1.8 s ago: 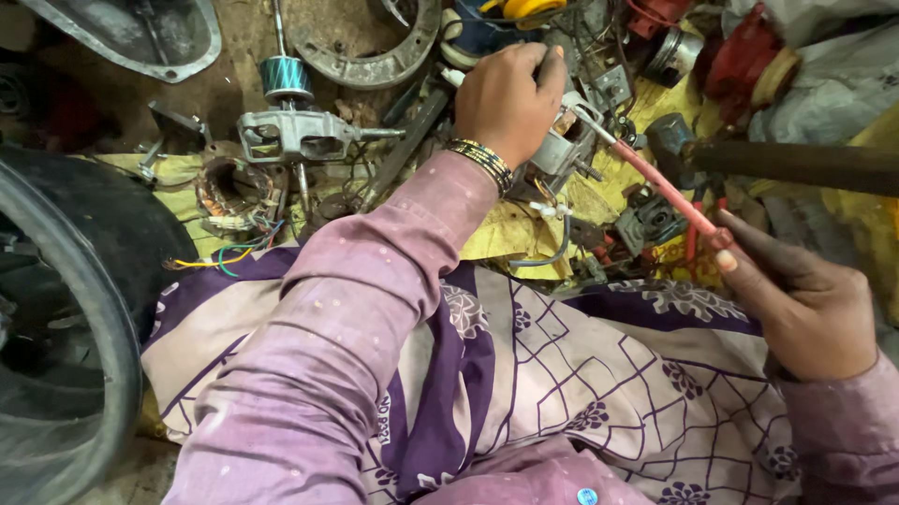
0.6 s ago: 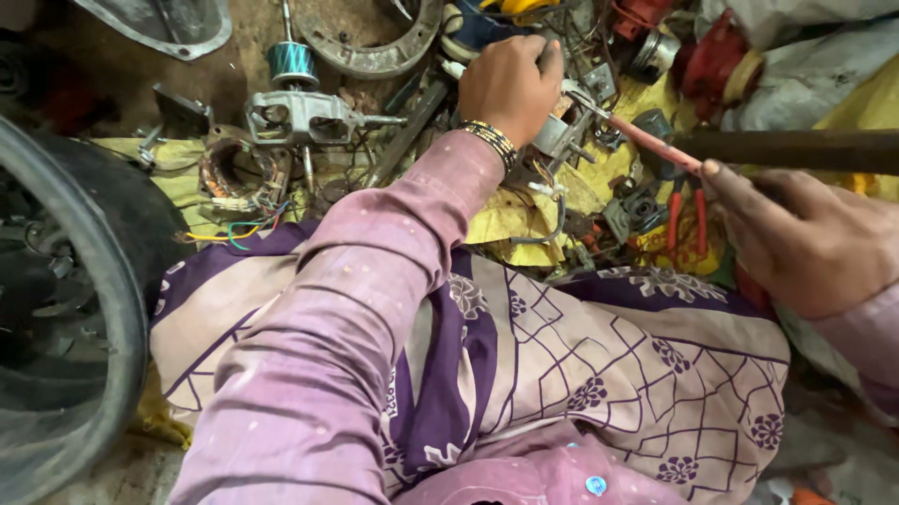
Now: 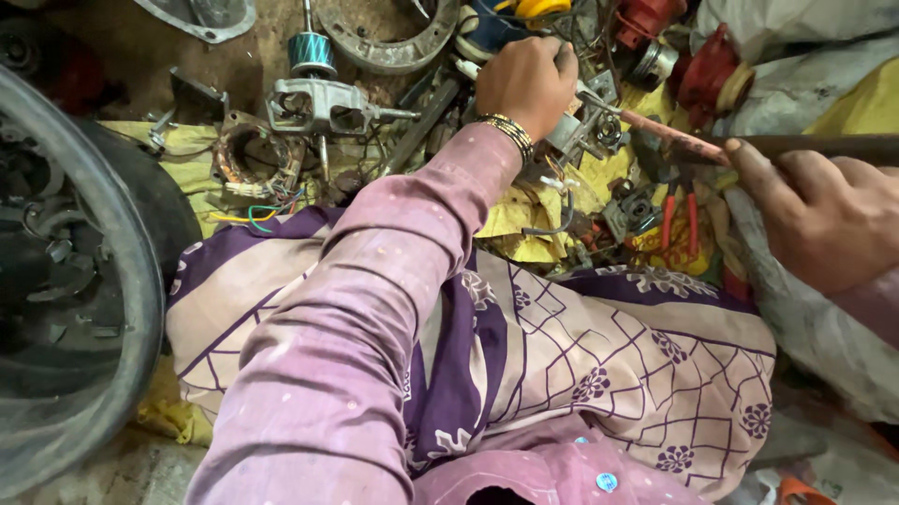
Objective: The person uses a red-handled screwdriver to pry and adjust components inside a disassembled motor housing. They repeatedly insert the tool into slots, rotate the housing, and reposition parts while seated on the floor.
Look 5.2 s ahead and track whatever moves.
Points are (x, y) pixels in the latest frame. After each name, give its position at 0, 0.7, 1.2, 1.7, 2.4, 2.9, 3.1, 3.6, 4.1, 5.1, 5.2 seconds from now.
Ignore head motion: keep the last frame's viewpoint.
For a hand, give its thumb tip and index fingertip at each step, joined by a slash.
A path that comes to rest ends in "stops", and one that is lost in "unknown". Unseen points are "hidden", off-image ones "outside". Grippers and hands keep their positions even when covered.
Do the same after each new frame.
red-handled screwdriver: (697, 146) (702, 144) (696, 141) (695, 141) (687, 150) (692, 160) (723, 191) (713, 209) (715, 194) (600, 245) (573, 229)
grey motor housing with copper windings: (565, 116) (568, 110) (571, 108) (574, 108) (571, 106) (564, 120) (561, 128) (546, 127) (552, 127) stops
left hand: (571, 44)/(559, 62) (575, 44)/(563, 60) (578, 42)/(566, 61) (579, 46)/(568, 63) (578, 44)/(568, 61) (576, 52)/(561, 71) (571, 59)/(552, 72) (554, 69)/(532, 69) (560, 59)/(539, 71) (571, 52)/(553, 72) (572, 53)/(554, 70)
right hand: (741, 202)/(744, 152) (758, 193)/(761, 149) (748, 198)/(762, 151) (758, 202)/(774, 156) (737, 206)/(760, 164) (736, 230)/(748, 198) (801, 202)/(755, 193) (753, 234)/(749, 217) (752, 250)/(755, 209) (656, 251)/(615, 237) (659, 265)/(625, 233)

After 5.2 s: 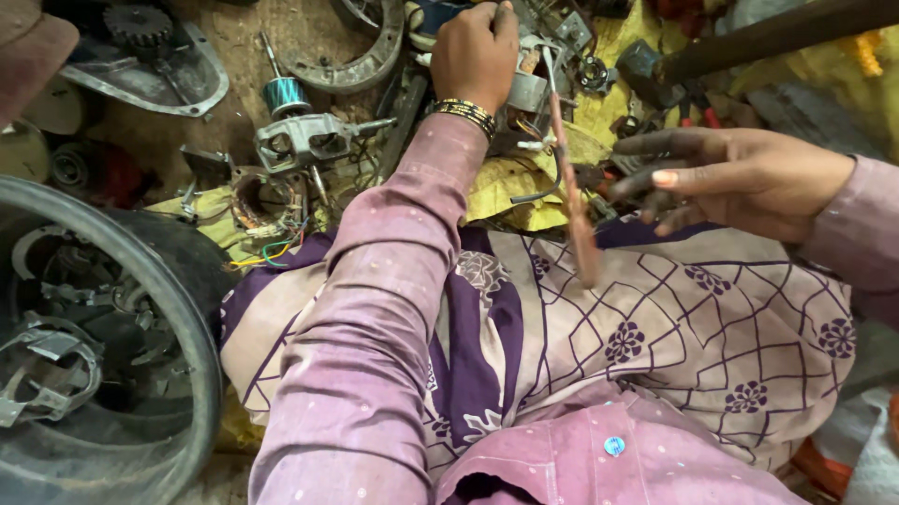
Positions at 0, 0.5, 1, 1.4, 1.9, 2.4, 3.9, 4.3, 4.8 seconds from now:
red-handled screwdriver: (567, 171) (543, 208) (613, 144) (670, 109) (668, 106) (670, 100) (658, 75) stops
right hand: (662, 177)/(624, 156) (531, 245)/(555, 246) (621, 190)/(636, 174) (725, 155)/(725, 125) (733, 143)/(716, 125) (746, 118)/(710, 119) (712, 108)/(734, 66) (711, 97)/(729, 62) (712, 107)/(711, 68)

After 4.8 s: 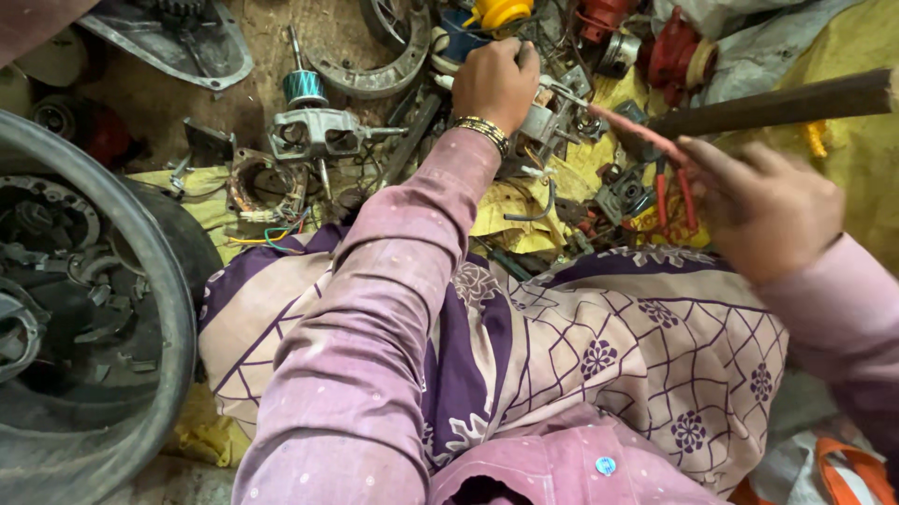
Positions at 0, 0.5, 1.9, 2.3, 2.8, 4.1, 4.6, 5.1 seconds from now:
red-handled screwdriver: (657, 142) (659, 146) (575, 124) (579, 123) (572, 127) stops
grey motor housing with copper windings: (538, 109) (537, 112) (522, 105) (526, 105) (535, 102) (521, 103) stops
left hand: (530, 43)/(521, 63) (531, 43)/(520, 64) (511, 87)/(522, 78) (508, 82)/(524, 75) (529, 85)/(536, 61) (518, 84)/(519, 70) (523, 91)/(522, 75) (522, 93)/(513, 67)
right hand: (697, 182)/(700, 148) (707, 180)/(705, 157) (591, 162)/(601, 141) (588, 157)/(599, 135) (580, 161)/(590, 141) stops

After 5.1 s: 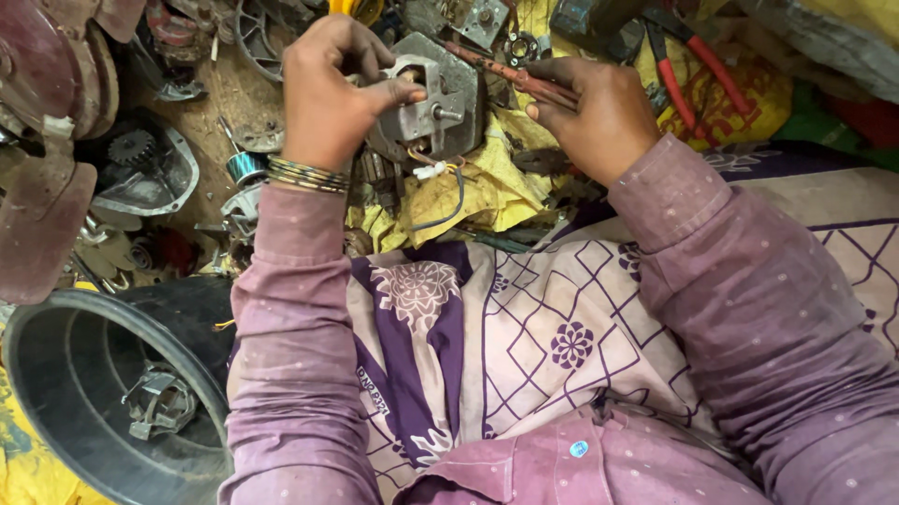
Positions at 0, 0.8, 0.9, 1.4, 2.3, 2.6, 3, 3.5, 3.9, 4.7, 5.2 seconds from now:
grey motor housing with copper windings: (414, 97) (414, 95) (414, 96) (415, 98) (404, 103) (404, 103) (415, 100) (410, 122) (391, 110) (411, 143) (409, 119)
left hand: (411, 84)/(382, 67) (414, 84)/(381, 53) (403, 81)/(394, 54) (413, 74)/(403, 59) (366, 102)/(350, 95) (332, 85)/(300, 66) (432, 178)/(425, 29) (419, 182)/(425, 72) (413, 159)/(372, 71) (427, 174)/(393, 96) (363, 85)/(348, 53)
right hand: (531, 107)/(536, 69) (530, 107)/(534, 67) (530, 108)/(535, 67) (532, 108)/(537, 69) (531, 111)/(539, 70) (530, 112)/(539, 71) (529, 110)/(536, 68) (532, 109)/(537, 66) (540, 103)/(546, 64) (542, 97)/(547, 62) (540, 91)/(543, 57)

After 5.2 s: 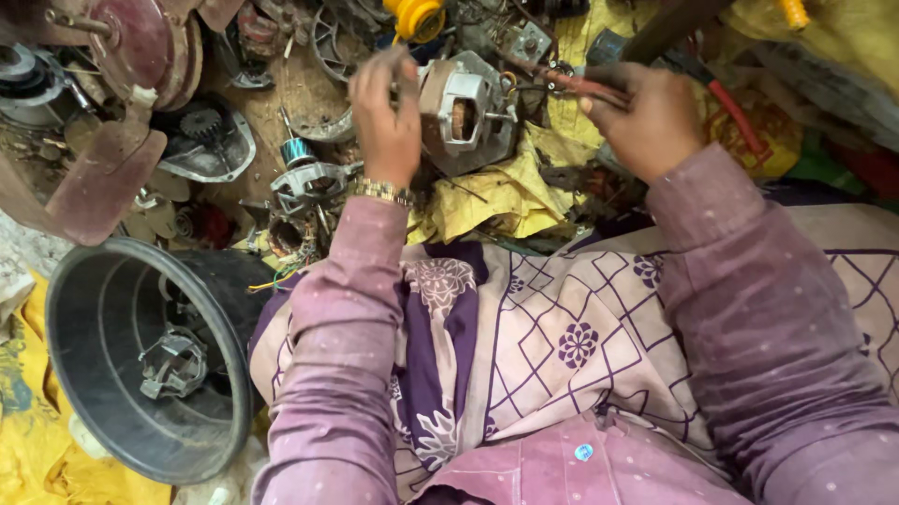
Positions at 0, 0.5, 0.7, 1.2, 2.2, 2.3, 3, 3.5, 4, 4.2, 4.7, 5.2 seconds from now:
red-handled screwdriver: (555, 79) (654, 86) (539, 190) (533, 195) (535, 191) (535, 188) (539, 173) (534, 184) (550, 167) (563, 173) (574, 157) (589, 171)
grey motor housing with copper windings: (457, 112) (448, 122) (449, 120) (459, 118) (470, 111) (474, 108) (474, 112) (475, 105) (502, 79) (491, 95) stops
left hand: (423, 73)/(409, 46) (435, 64)/(440, 66) (436, 60)/(438, 60) (441, 51)/(438, 69) (446, 50)/(442, 57) (448, 50)/(443, 56) (442, 47)/(444, 55) (426, 41)/(445, 44) (465, 21)/(481, 42) (516, 72)/(516, 41) (608, 165)/(603, 163) (602, 178)/(601, 176)
right hand: (582, 101)/(587, 73) (618, 202)/(618, 152) (587, 237)/(585, 202) (582, 234)/(574, 231) (590, 218)/(583, 241) (584, 221)/(581, 229) (586, 221)/(594, 188) (572, 237)/(573, 206) (600, 215)/(600, 200) (603, 212)/(614, 190) (648, 185)/(629, 181) (651, 209)/(642, 196)

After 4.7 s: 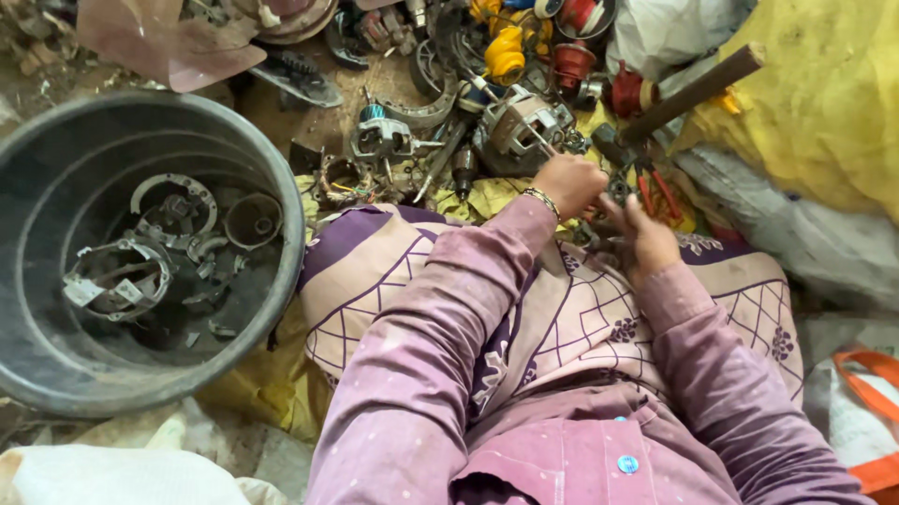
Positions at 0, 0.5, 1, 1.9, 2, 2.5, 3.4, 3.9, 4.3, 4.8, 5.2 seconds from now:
red-handled screwdriver: (573, 178) (586, 187) (571, 185) (562, 185) (561, 184) (562, 185) (568, 186) (568, 189) (562, 189) (553, 187) (554, 199)
left hand: (592, 191)/(587, 190) (594, 193)/(591, 194) (576, 183)/(576, 182) (581, 204)/(582, 200) (581, 204)/(581, 200) (579, 202)/(580, 197) (584, 201)/(586, 196) (582, 198)/(583, 194) (575, 197)/(575, 196) (559, 203)/(563, 202) (565, 201)/(568, 198)
right hand: (624, 203)/(605, 204) (622, 219)/(611, 215) (602, 226)/(585, 219) (580, 237)/(578, 219) (580, 235)/(577, 218) (582, 233)/(577, 216) (599, 229)/(585, 232) (604, 230)/(588, 232) (600, 228)/(592, 227) (588, 239)/(577, 230) (582, 239)/(565, 240)

